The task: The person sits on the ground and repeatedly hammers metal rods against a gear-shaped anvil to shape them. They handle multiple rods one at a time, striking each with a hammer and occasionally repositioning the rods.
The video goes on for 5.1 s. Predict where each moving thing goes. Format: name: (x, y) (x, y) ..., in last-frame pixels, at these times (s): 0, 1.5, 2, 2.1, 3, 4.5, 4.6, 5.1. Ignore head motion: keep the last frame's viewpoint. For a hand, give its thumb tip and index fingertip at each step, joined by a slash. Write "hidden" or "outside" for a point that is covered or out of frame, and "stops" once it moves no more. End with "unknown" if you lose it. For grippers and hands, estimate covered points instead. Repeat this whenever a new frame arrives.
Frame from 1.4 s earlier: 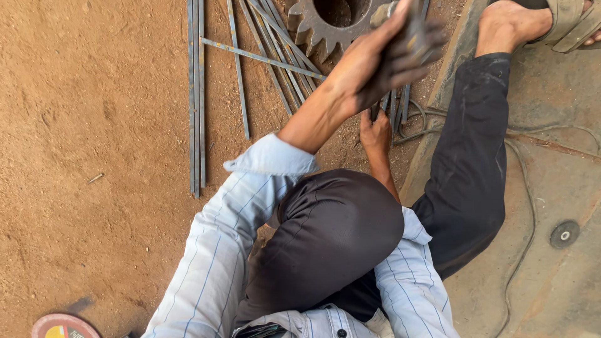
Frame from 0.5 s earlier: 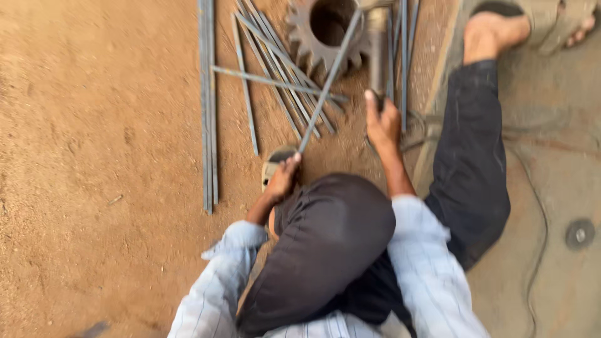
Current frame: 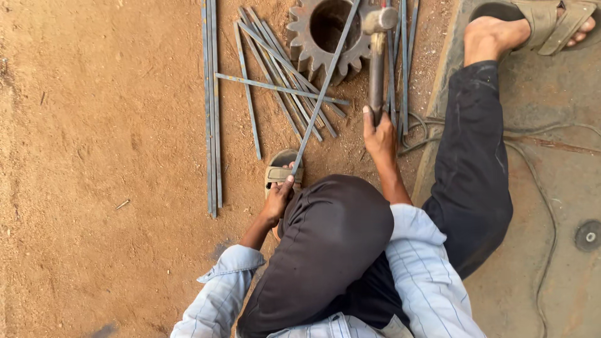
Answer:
hammer: (377, 64) (374, 78) (405, 68) (369, 69) (371, 61) (370, 76) (370, 80) (431, 67)
long square metal rod: (329, 77) (336, 65) (331, 81) (331, 82) (411, 35) (383, 50) (355, 58) (332, 87)
left hand: (290, 177)/(289, 170) (321, 113)/(331, 131) (300, 154)/(295, 159) (300, 154)/(296, 160) (399, 26)/(420, 41) (367, 52)/(397, 54) (343, 86)/(357, 98) (287, 171)/(288, 178)
right hand: (366, 110)/(369, 119) (367, 111)/(364, 127) (384, 104)/(380, 103) (368, 105)/(370, 112) (357, 116)/(367, 122) (365, 110)/(361, 124) (363, 108)/(364, 121) (408, 110)/(399, 100)

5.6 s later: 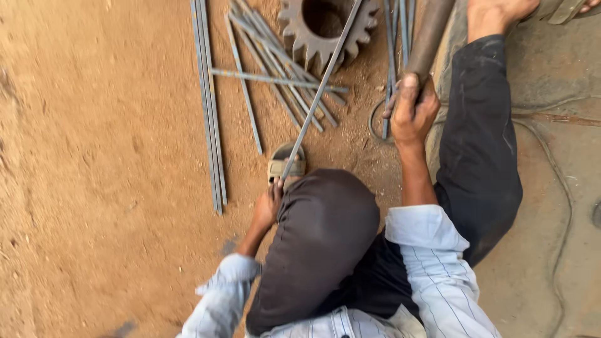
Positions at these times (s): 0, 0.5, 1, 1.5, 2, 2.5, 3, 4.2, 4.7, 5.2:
hammer: (430, 33) (373, 54) (378, 52) (372, 47) (372, 45) (373, 43) (381, 57) (412, 36) (382, 39) (373, 58)
long square metal rod: (324, 83) (320, 83) (368, 22) (399, 19) (405, 27) (408, 28) (342, 46) (324, 86) (313, 89) (337, 36)
left hand: (279, 182)/(280, 185) (277, 187)/(277, 186) (361, 53)/(389, 53) (384, 15)/(417, 26) (387, 20)/(408, 44) (392, 17)/(413, 41) (333, 96)/(335, 106) (281, 193)/(278, 197) (272, 209)/(270, 212) (329, 74)/(348, 80)
right hand: (409, 84)/(400, 82) (365, 95)/(377, 101) (365, 107)/(377, 102) (360, 104)/(372, 100) (361, 112)/(372, 104) (357, 107)/(369, 105) (373, 97)/(366, 112) (396, 76)/(395, 84) (370, 88)/(379, 92) (366, 102)/(375, 111)

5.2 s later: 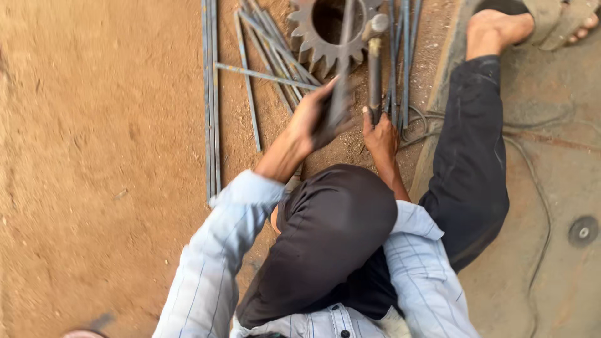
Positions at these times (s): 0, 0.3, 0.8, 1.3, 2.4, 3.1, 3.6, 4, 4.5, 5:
hammer: (376, 68) (377, 64) (378, 61) (377, 56) (401, 51) (373, 61) (373, 68) (373, 57) (372, 59) (392, 66)
long square metal rod: (346, 42) (399, 16) (406, 22) (407, 23) (326, 91) (313, 106) (341, 50) (397, 22) (391, 37) (338, 65)
left hand: (335, 78)/(353, 87) (384, 16)/(422, 12) (389, 23)/(415, 31) (393, 24)/(413, 42) (280, 181)/(278, 202) (261, 207)/(259, 226) (322, 109)/(337, 119) (386, 28)/(410, 36) (377, 41)/(408, 48) (322, 108)/(321, 132)
right hand: (366, 110)/(374, 119) (365, 113)/(379, 116) (362, 111)/(378, 115) (361, 111)/(375, 113) (387, 88)/(379, 94) (364, 100)/(373, 105) (363, 106)/(370, 116) (361, 114)/(371, 111) (361, 114)/(369, 112) (382, 103)/(375, 113)

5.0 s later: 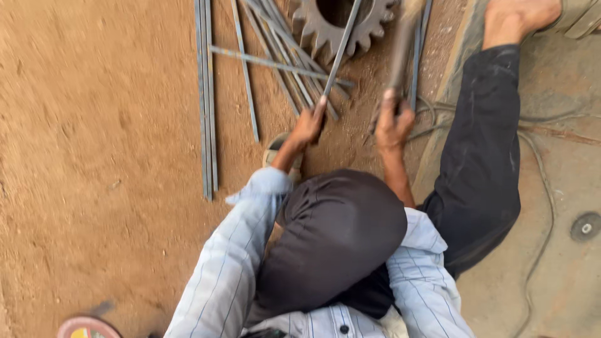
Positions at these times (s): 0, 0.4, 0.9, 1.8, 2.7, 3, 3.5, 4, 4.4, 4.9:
hammer: (401, 52) (380, 51) (431, 35) (388, 46) (384, 39) (386, 36) (386, 45) (381, 55) (392, 41) (392, 39)
long square metal rod: (342, 49) (349, 41) (328, 72) (324, 61) (416, 8) (419, 11) (416, 11) (359, 39) (333, 65) (333, 63)
left hand: (324, 95)/(322, 120) (332, 82)/(329, 108) (274, 173)/(273, 194) (275, 164)/(279, 185) (397, 10)/(423, 19) (402, 9)/(427, 22) (394, 10)/(439, 11) (346, 61)/(372, 72) (291, 148)/(290, 150) (285, 154)/(282, 151)
right hand: (388, 92)/(380, 102) (376, 86)/(378, 93) (400, 79)/(396, 80) (374, 92)/(382, 101) (367, 105)/(381, 98) (369, 107)/(382, 99) (368, 108)/(382, 97) (368, 97)/(381, 99) (385, 87)/(375, 95) (382, 87)/(381, 97)

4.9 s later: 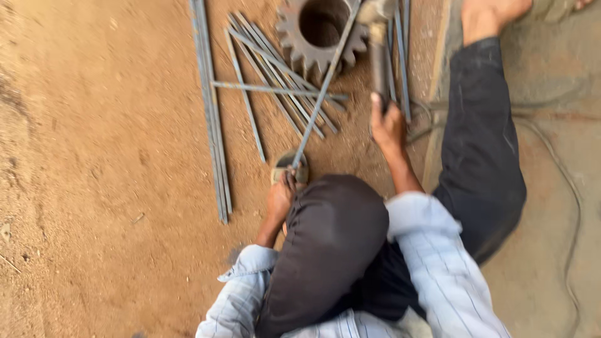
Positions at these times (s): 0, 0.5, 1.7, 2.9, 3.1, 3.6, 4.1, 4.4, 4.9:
hammer: (377, 53) (367, 65) (364, 55) (466, 42) (371, 50) (359, 55) (377, 62) (373, 57) (373, 58)
long square metal rod: (327, 83) (357, 41) (403, 31) (341, 53) (338, 59) (323, 86) (340, 33) (382, 14) (393, 24)
left hand: (293, 172)/(290, 170) (345, 69)/(369, 68) (381, 29)/(419, 24) (335, 91)/(339, 116) (332, 96)/(332, 123) (306, 153)/(308, 171) (331, 84)/(352, 82) (369, 23)/(395, 27) (372, 27)/(402, 26)
right hand: (375, 97)/(376, 106) (365, 110)/(372, 108) (362, 108)/(370, 111) (408, 107)/(397, 97) (373, 86)/(377, 93) (364, 92)/(375, 100) (376, 104)/(383, 111) (370, 104)/(381, 108) (366, 105)/(377, 111)

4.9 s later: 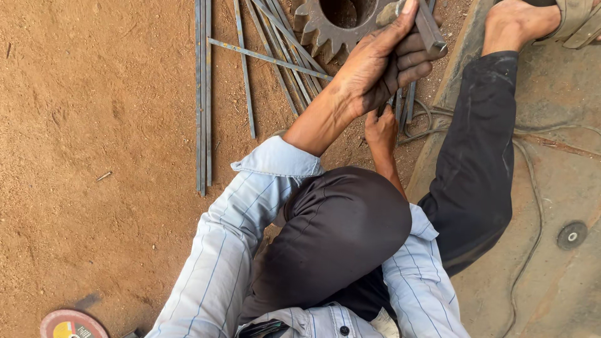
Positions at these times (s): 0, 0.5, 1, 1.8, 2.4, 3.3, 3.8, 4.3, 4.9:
hammer: (387, 47) (397, 41) (401, 22) (421, 13) (362, 41) (379, 47) (370, 54) (371, 56) (374, 71)
long square metal rod: (424, 15) (340, 52) (325, 78) (297, 115) (402, 29) stops
long square metal rod: (203, 88) (203, 88) (203, 88) (203, 88) (203, 88) (189, 29) (192, 52) (312, 19) outside
left hand: (404, 14)/(434, 20) (286, 132)/(285, 150) (268, 166)/(272, 173) (233, 194)/(231, 191) (318, 124)/(317, 118) (214, 127)/(189, 127) (214, 133)/(212, 137) (272, 126)/(263, 118) outside
right hand: (370, 96)/(379, 104) (384, 87)/(377, 103) (387, 76)/(384, 86) (393, 67)/(389, 70) (352, 97)/(353, 116) (368, 96)/(375, 107) (360, 99)/(366, 109) (361, 97)/(371, 107) (364, 106)/(371, 114)

